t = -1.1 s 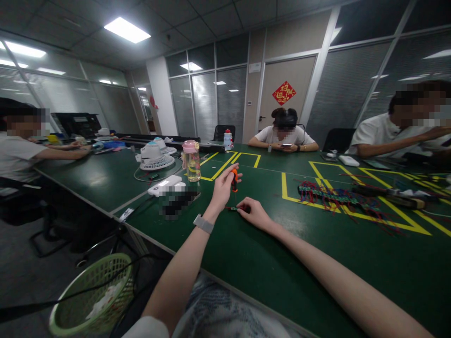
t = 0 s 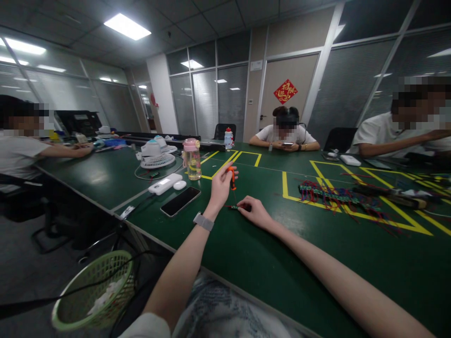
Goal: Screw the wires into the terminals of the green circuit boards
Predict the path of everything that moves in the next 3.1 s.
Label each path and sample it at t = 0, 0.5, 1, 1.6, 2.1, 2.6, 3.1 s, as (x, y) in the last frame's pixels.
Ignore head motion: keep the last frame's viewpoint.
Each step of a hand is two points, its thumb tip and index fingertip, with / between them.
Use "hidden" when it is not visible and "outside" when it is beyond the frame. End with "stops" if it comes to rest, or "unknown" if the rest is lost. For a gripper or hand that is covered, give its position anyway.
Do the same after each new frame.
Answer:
orange and black screwdriver: (233, 181) (233, 181) (231, 181) (233, 181) (225, 182) (232, 187) (229, 202)
left hand: (231, 170)/(235, 164) (237, 173)/(236, 166) (235, 172)/(235, 165) (237, 174)/(236, 164) (228, 173)/(226, 166) (241, 192)/(242, 187) (231, 210)/(233, 207)

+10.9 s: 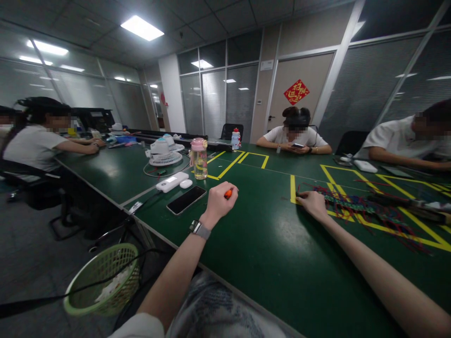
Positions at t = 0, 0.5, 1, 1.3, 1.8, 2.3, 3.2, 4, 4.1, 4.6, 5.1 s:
orange and black screwdriver: (228, 193) (238, 192) (249, 199) (250, 200) (257, 199) stops
green circuit board with wires: (299, 197) (246, 231) stops
left hand: (236, 190)/(238, 194) (241, 171)/(241, 178) (258, 181)/(258, 192) (259, 182)/(260, 192) (269, 191)/(272, 187) (259, 188)/(268, 186) (262, 192)/(268, 184) (261, 191)/(266, 184) (263, 194)/(264, 186) (257, 190)/(262, 185) (256, 189)/(264, 180)
right hand: (299, 197)/(297, 196) (255, 237)/(249, 236) (253, 236)/(250, 233) stops

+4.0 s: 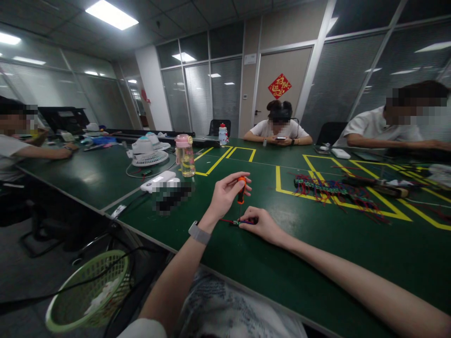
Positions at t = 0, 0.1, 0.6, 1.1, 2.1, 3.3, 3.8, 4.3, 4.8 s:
orange and black screwdriver: (241, 194) (240, 194) (239, 194) (240, 193) (238, 192) (235, 184) (232, 183) (236, 183) (240, 182)
green circuit board with wires: (236, 223) (237, 222) (236, 223) (237, 222) (237, 223) (233, 211) stops
left hand: (245, 183)/(250, 175) (247, 185)/(249, 178) (242, 181)/(246, 177) (241, 181)/(248, 171) (240, 176)/(248, 175) (238, 173)/(240, 168) (238, 172)/(238, 168) (242, 176)/(241, 172) (248, 182)/(252, 170)
right hand: (240, 226)/(238, 224) (239, 226)/(239, 223) (239, 226)/(239, 224) (240, 227)/(240, 225) (241, 225)/(240, 225) (236, 213)/(236, 212) stops

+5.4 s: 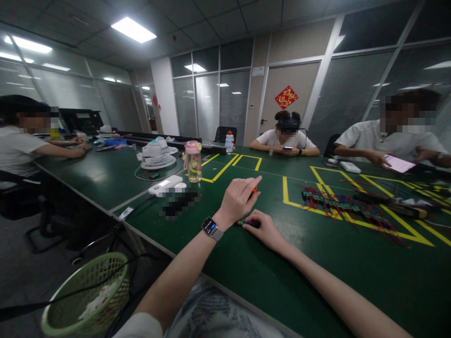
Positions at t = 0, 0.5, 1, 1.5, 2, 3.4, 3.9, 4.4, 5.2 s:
orange and black screwdriver: (254, 192) (246, 192) (242, 193) (248, 193) (246, 194) (245, 193) (245, 193) (240, 194) (240, 194)
left hand: (257, 194)/(262, 178) (252, 184)/(256, 177) (250, 186)/(249, 177) (255, 183)/(257, 180) (247, 181)/(252, 174) (245, 181)/(251, 173) (246, 182)/(250, 173) (248, 185)/(247, 178) (247, 184)/(247, 176)

